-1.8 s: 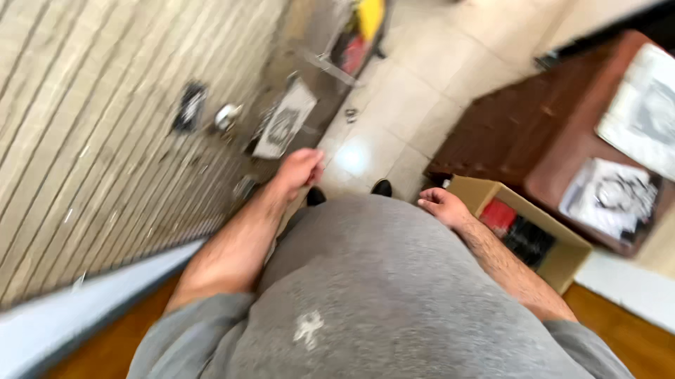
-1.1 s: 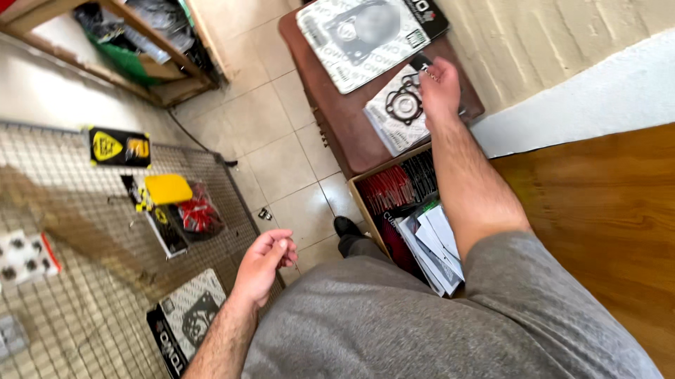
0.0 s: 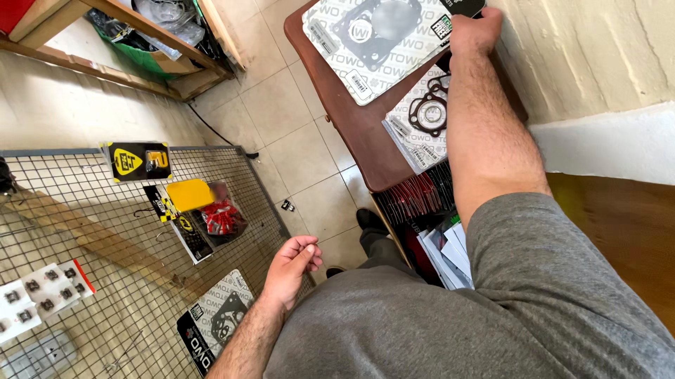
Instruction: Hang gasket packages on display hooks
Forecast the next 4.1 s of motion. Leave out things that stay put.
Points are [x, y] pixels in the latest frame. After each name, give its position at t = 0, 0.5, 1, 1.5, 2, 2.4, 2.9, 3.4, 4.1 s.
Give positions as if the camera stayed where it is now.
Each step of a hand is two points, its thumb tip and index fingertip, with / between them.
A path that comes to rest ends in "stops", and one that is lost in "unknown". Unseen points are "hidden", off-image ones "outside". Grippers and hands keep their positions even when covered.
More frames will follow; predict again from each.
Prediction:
large TOWO gasket package: [382, 32] [378, 28] [395, 24] [418, 82] [376, 184] [352, 213] [340, 220] [324, 235] [286, 226]
large TOWO gasket package: hidden hidden hidden hidden [386, 170] [360, 199] [349, 209] [388, 160] [432, 104]
left hand: [312, 248]/[317, 241] [306, 254]/[311, 248] [304, 258]/[309, 252] [292, 263]/[296, 254] [298, 230]/[267, 188] [288, 259]/[274, 235] [278, 278]/[260, 253] [274, 288]/[249, 266] [244, 286]/[231, 278]
right hand: [459, 22]/[476, 10] [444, 20]/[474, 10] [475, 11]/[486, 15] [511, 89]/[517, 81] [479, 173]/[488, 166] [429, 236]/[414, 224] [421, 240]/[409, 237] [405, 260]/[392, 263] [481, 125]/[478, 125]

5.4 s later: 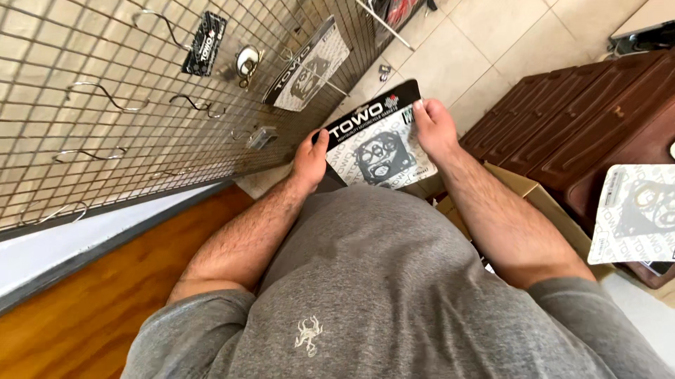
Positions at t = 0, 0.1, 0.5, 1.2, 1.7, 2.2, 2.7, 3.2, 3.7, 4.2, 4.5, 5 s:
large TOWO gasket package: [377, 142] [375, 139] [363, 125] [308, 76] [318, 69] [323, 52] [303, 59] stops
large TOWO gasket package: [643, 214] [643, 214] [643, 214] [643, 214] [643, 214] [643, 214] [643, 214] [643, 214] [656, 209] outside [594, 125] [426, 130]
left hand: [327, 127]/[326, 130] [324, 123]/[325, 126] [314, 118]/[317, 118] [277, 95]/[271, 99] [309, 93]/[314, 95] [288, 44]/[299, 47] [304, 60]/[317, 73] [466, 148]/[460, 145] [641, 192]/[638, 168] [632, 157]/[638, 148] [620, 91]/[628, 82] [361, 130]/[370, 125]
right hand: [413, 105]/[412, 116] [408, 101]/[406, 113] [394, 81]/[396, 94] [388, 133]/[390, 134] [461, 179]/[462, 175] [467, 202]/[466, 197] [470, 203]/[472, 197] [555, 239]/[559, 234] [616, 266]/[611, 269] [596, 267]/[623, 263] [593, 223]/[611, 211] [515, 114]/[514, 106]

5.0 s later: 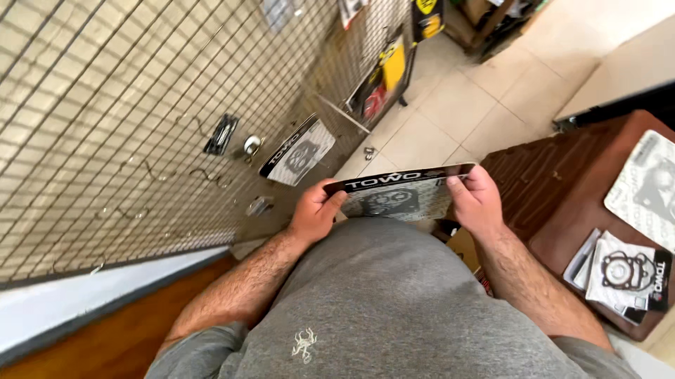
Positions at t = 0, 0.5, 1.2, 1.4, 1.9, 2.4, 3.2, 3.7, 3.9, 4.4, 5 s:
large TOWO gasket package: [399, 194] [349, 197] [334, 185] [313, 173] [301, 148] stops
large TOWO gasket package: [649, 189] [649, 189] [649, 189] [649, 189] [649, 189] [649, 189] outside outside outside [411, 201] [340, 200]
left hand: [341, 191]/[348, 188] [304, 204]/[308, 206] [297, 188]/[298, 192] [279, 176]/[282, 181] [295, 186]/[293, 196] [402, 193]/[400, 193] [433, 196]/[431, 197] [449, 192]/[449, 192] [457, 174]/[460, 169] [352, 183]/[353, 188] [299, 202]/[302, 212]
right hand: [457, 176]/[454, 171] [367, 166]/[364, 164] [348, 152]/[357, 153] [339, 148]/[350, 134] [395, 209]/[397, 202] [542, 270]/[540, 263] outside outside outside [479, 186]/[484, 183] [357, 157]/[361, 157]

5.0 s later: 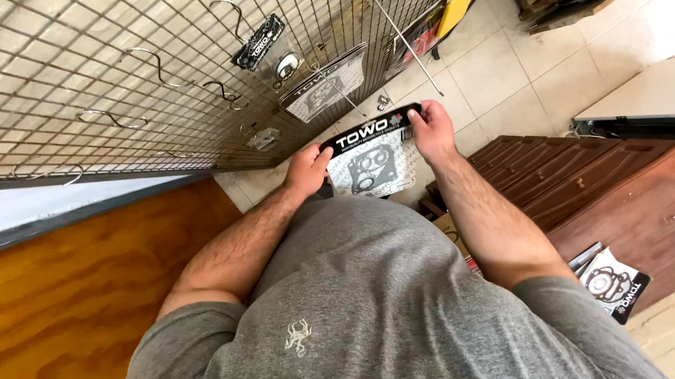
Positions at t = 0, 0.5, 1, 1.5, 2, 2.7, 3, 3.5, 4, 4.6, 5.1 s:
large TOWO gasket package: [371, 155] [356, 138] [330, 96] [340, 75] stops
small TOWO gasket package: [612, 284] [612, 284] [612, 284] [612, 284] [612, 284] [641, 300] [601, 246] [537, 218] [390, 160] [359, 138] [325, 97]
left hand: [332, 148]/[331, 160] [326, 134]/[322, 139] [297, 104]/[295, 109] [362, 143]/[354, 151] [494, 201]/[494, 197] [576, 246]/[584, 237] [627, 246]/[637, 243] [577, 190]/[593, 191] [370, 144]/[372, 142] [340, 125]/[337, 121] [308, 98]/[304, 91]
right hand: [411, 111]/[414, 113] [388, 92]/[393, 92] [385, 120]/[387, 117] [438, 196]/[440, 192] [587, 308]/[589, 309] [616, 336]/[628, 330] [585, 316]/[606, 304] [613, 245]/[615, 242] [425, 138]/[423, 138] [380, 111]/[381, 110] [394, 159]/[400, 162]

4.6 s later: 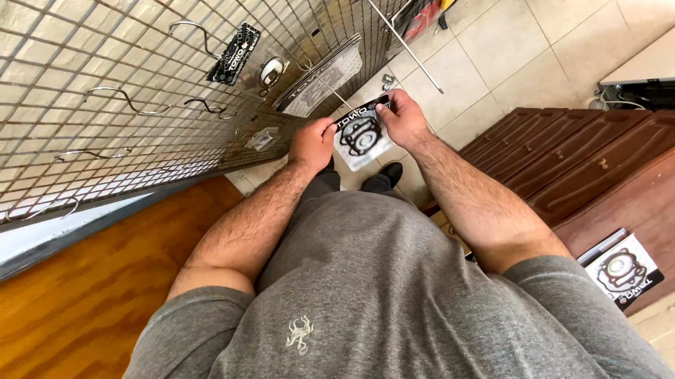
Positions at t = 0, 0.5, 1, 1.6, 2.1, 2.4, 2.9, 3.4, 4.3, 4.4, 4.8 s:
small TOWO gasket package: [361, 134] [322, 92] [316, 72] stops
small TOWO gasket package: [623, 273] [623, 273] [623, 273] [623, 273] [623, 273] [625, 267] outside [615, 296] [391, 178] [381, 171] [363, 134]
left hand: [338, 126]/[335, 120] [303, 99]/[299, 91] [359, 146]/[351, 130] [534, 214]/[540, 213] [565, 237]/[570, 235] [566, 238]/[569, 235] [610, 254]/[615, 257] [667, 274]/[658, 279] [363, 169]/[367, 163] [354, 163]/[357, 160] [336, 131]/[338, 133]
right hand: [380, 106]/[381, 104] [397, 157]/[403, 159] [457, 204]/[459, 198] [636, 318]/[642, 323] [614, 292]/[642, 321] [629, 304]/[643, 316] outside outside [421, 157]/[425, 154] [404, 143]/[408, 138] [376, 98]/[379, 93]

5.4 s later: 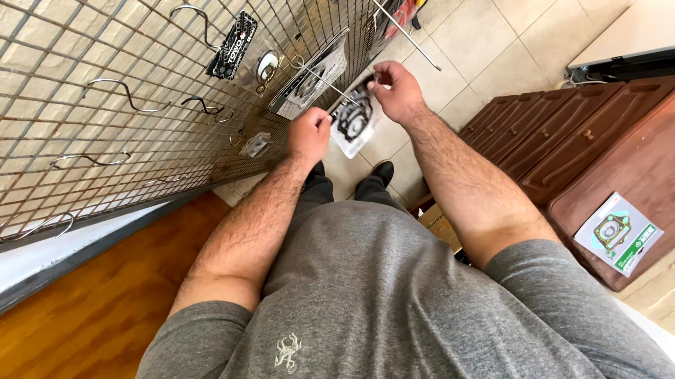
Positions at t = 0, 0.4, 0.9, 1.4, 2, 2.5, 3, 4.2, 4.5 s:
small TOWO gasket package: [353, 118] [311, 84] stops
green and gray BBR gasket package: [617, 233] [617, 233] [617, 233] [617, 233] [658, 242] [641, 250] [599, 223] [364, 150] [359, 141]
left hand: [328, 121]/[331, 125] [294, 97]/[291, 93] [315, 116]/[298, 108] [440, 147]/[440, 144] [524, 171]/[525, 170] [623, 211]/[655, 190] [612, 185]/[606, 198] [338, 149]/[337, 144] [330, 138]/[329, 134]
right hand: [370, 87]/[374, 77] [405, 159]/[412, 161] [494, 220]/[494, 220] [668, 282]/outside outside/[674, 283] outside outside [392, 122]/[390, 116] [402, 147]/[403, 139]

